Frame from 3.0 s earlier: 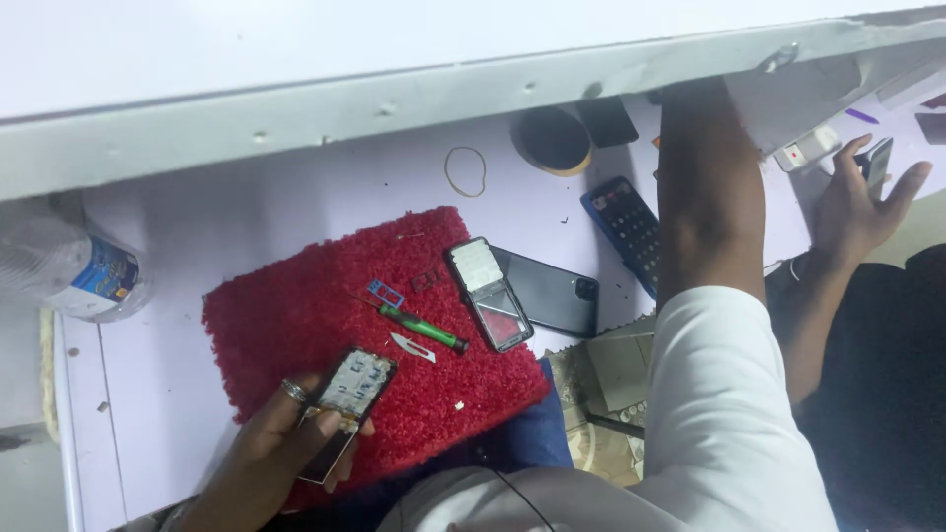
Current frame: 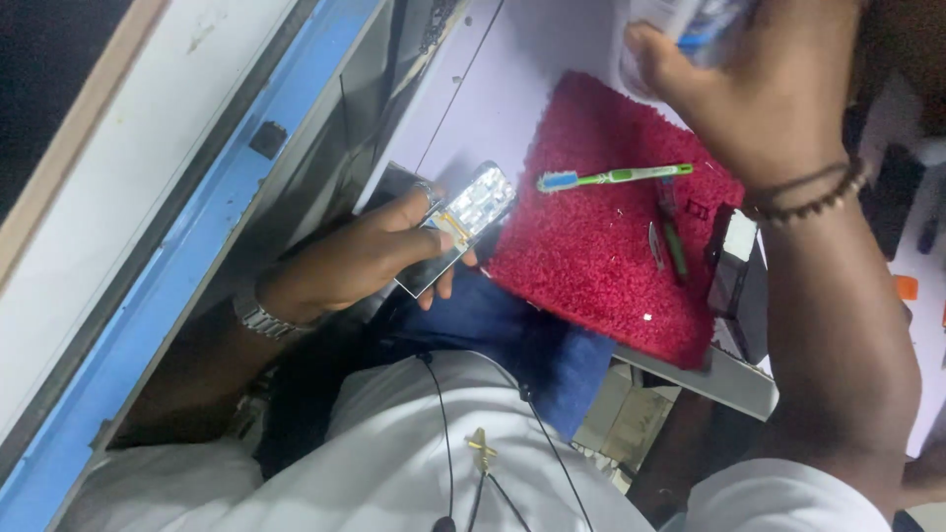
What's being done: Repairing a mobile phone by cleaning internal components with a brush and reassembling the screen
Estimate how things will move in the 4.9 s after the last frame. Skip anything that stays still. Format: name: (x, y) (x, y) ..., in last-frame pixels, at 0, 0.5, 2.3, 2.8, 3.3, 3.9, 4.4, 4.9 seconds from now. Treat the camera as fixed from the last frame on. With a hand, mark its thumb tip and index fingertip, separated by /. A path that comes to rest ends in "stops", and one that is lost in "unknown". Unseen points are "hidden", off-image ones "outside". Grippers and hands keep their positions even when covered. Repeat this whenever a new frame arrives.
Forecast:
opened keypad phone: (455, 229) (453, 229) (451, 235) (444, 240) (442, 208) (541, 238) (544, 237) (538, 228)
clear plastic bottle: hidden (676, 98) (679, 107) (580, 42) (563, 49) hidden hidden hidden
green and white toothbrush: (616, 176) (616, 176) (616, 176) (616, 176) (593, 173) (672, 250) (586, 280) (583, 259)
left hand: (449, 241)/(480, 195) (449, 244)/(472, 167) (447, 247)/(472, 170) (441, 252)/(453, 217) (438, 235)/(441, 193) (533, 265)/(539, 253) (530, 265)/(535, 226) (528, 256)/(534, 223)

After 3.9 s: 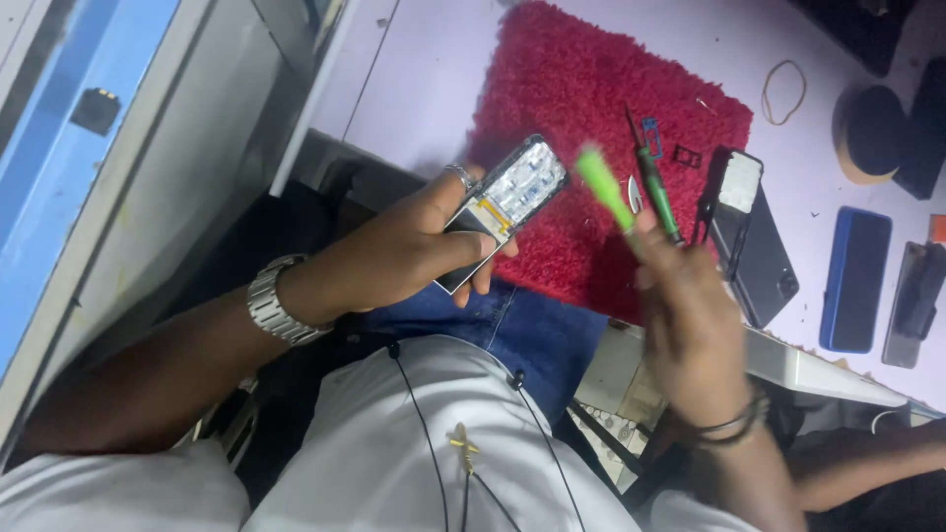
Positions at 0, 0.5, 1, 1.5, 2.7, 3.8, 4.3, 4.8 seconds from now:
opened keypad phone: (498, 211) (506, 208) (498, 198) (500, 197) (521, 228) (511, 246) (527, 256) (535, 246)
green and white toothbrush: (628, 222) (544, 259) (538, 234) (564, 265) (672, 268) (606, 309) (560, 322) (556, 296)
left hand: (488, 243)/(500, 228) (489, 243)/(499, 196) (486, 233)/(497, 193) (486, 230)/(497, 201) (495, 275)/(507, 225) (485, 287)/(504, 260) (499, 301)/(513, 259) (517, 290)/(527, 251)
right hand: (664, 287)/(648, 228) (577, 312)/(553, 281) (569, 293)/(543, 254) (603, 335)/(576, 293) (677, 323)/(682, 292) (622, 346)/(617, 327) (567, 355)/(568, 337) (573, 334)/(553, 307)

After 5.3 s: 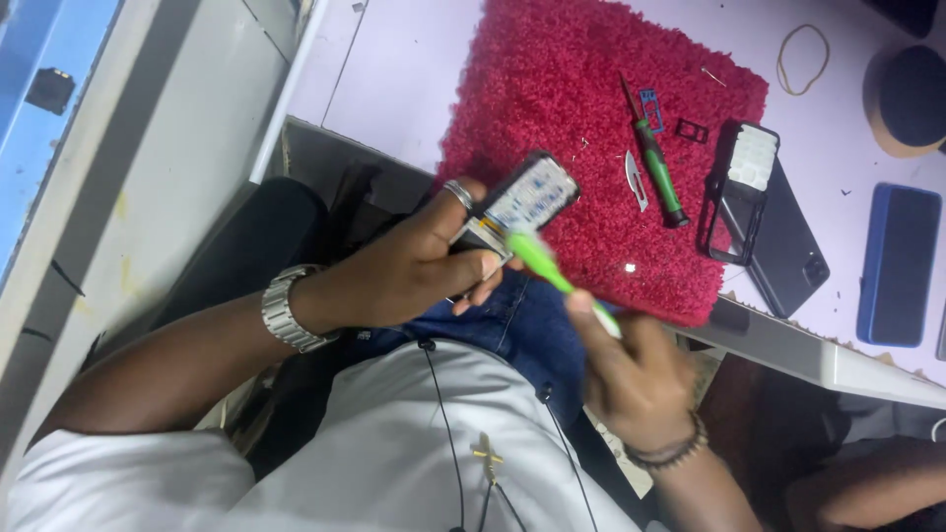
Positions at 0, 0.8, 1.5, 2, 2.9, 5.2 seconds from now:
opened keypad phone: (510, 216) (492, 225) (493, 239) (495, 242) (499, 245) (502, 343)
green and white toothbrush: (566, 287) (709, 270) (673, 265) (671, 263) (548, 289) (589, 137)
left hand: (496, 265)/(508, 224) (478, 269)/(494, 241) (476, 282)/(491, 251) (481, 288)/(505, 248) (479, 291)/(494, 255) (480, 381)/(499, 349)
right hand: (596, 330)/(579, 301) (725, 320)/(720, 286) (701, 307)/(683, 277) (696, 306)/(684, 274) (588, 327)/(569, 309) unknown

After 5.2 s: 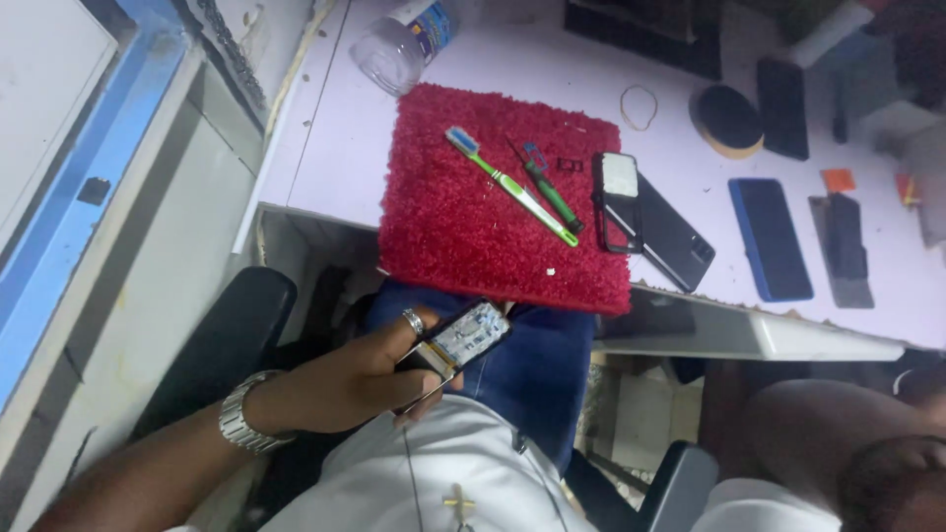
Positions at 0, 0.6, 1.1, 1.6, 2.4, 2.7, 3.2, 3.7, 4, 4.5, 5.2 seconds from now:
opened keypad phone: (452, 352) (452, 379) (535, 401) (507, 371) (485, 278) (478, 256) (486, 269) (487, 267) (484, 260) (530, 290) (460, 288)
orange phone battery: (838, 180) (838, 180) (838, 180) (838, 180) (882, 165) hidden hidden hidden hidden hidden (556, 260)
left hand: (438, 384)/(453, 361) (448, 401)/(461, 391) (521, 416)/(530, 416) (501, 385)/(512, 376) (443, 259)/(514, 278) (421, 246)/(510, 278) (426, 270)/(511, 281) (454, 283)/(499, 275) (456, 283)/(501, 279) (467, 263)/(454, 281) (445, 250)/(514, 263)

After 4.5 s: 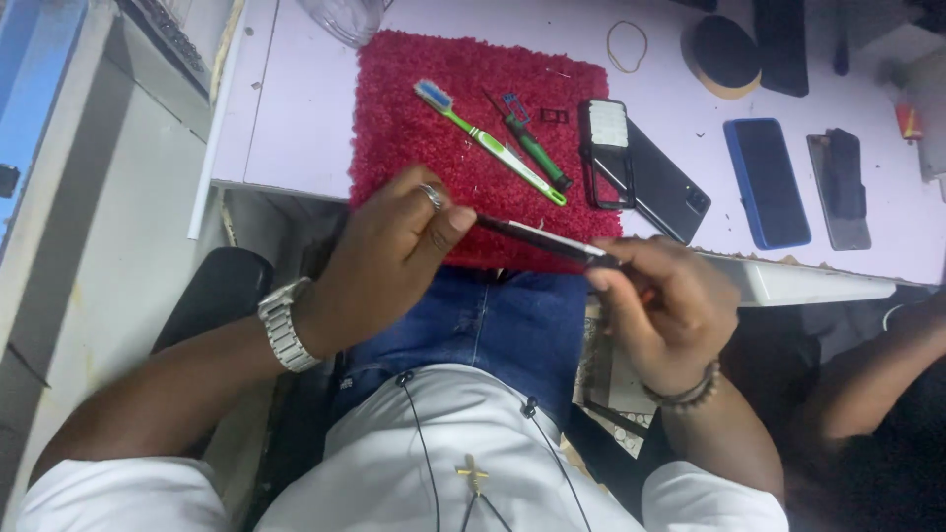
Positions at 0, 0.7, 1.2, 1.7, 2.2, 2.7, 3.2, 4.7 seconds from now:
opened keypad phone: (540, 241) (467, 242) (450, 208) (448, 208) (439, 199) (436, 194) (460, 206) (453, 211)
orange phone battery: hidden (570, 204) (606, 202) (573, 249) (500, 299) (511, 292) (499, 269) (443, 250)
left hand: (470, 216)/(457, 237) (450, 198)/(523, 211) (420, 150)/(503, 160) (417, 143)/(508, 156) (407, 137)/(494, 146) (398, 135)/(489, 161) (440, 150)/(505, 211) (430, 154)/(512, 178)
right hand: (592, 270)/(603, 240) (505, 202)/(502, 199) (632, 141)/(580, 150) (580, 246)/(568, 177) (499, 318)/(508, 254) (526, 291)/(533, 265) (495, 297)/(509, 261) (455, 266)/(463, 237)

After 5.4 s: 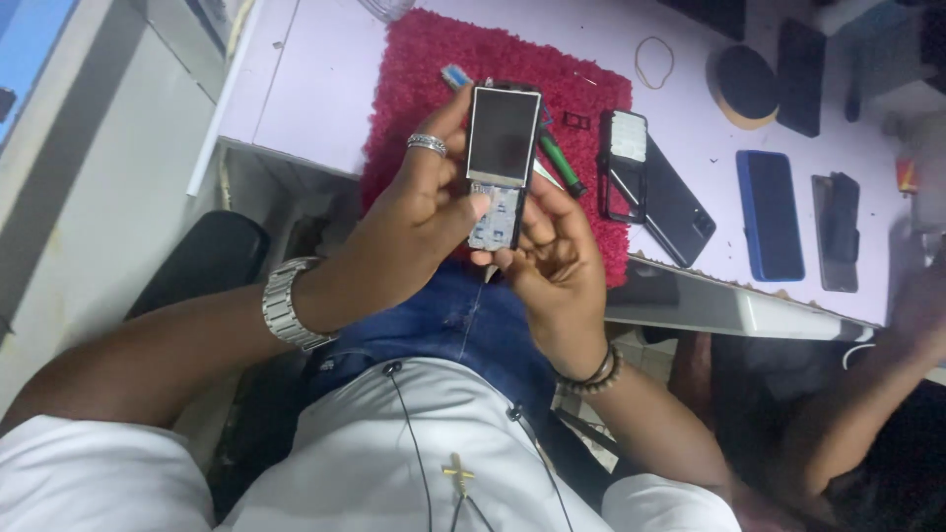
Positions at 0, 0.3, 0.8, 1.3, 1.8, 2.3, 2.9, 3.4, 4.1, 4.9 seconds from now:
opened keypad phone: (501, 167) (511, 180) (511, 187) (519, 195) (521, 198) (520, 197) (503, 191) stops
left hand: (486, 199)/(466, 94) (490, 222)/(475, 99) (488, 237)/(474, 111) (489, 247)/(487, 128) (489, 249)/(490, 129) (488, 248)/(488, 127) (476, 240)/(472, 118) stops
right hand: (495, 255)/(531, 180) (518, 250)/(516, 204) (516, 238)/(508, 219) (517, 243)/(517, 221) (518, 241)/(525, 228) (519, 242)/(526, 228) (504, 233)/(504, 218) (502, 235)/(508, 217) (502, 231)/(502, 216) (499, 229)/(499, 217)

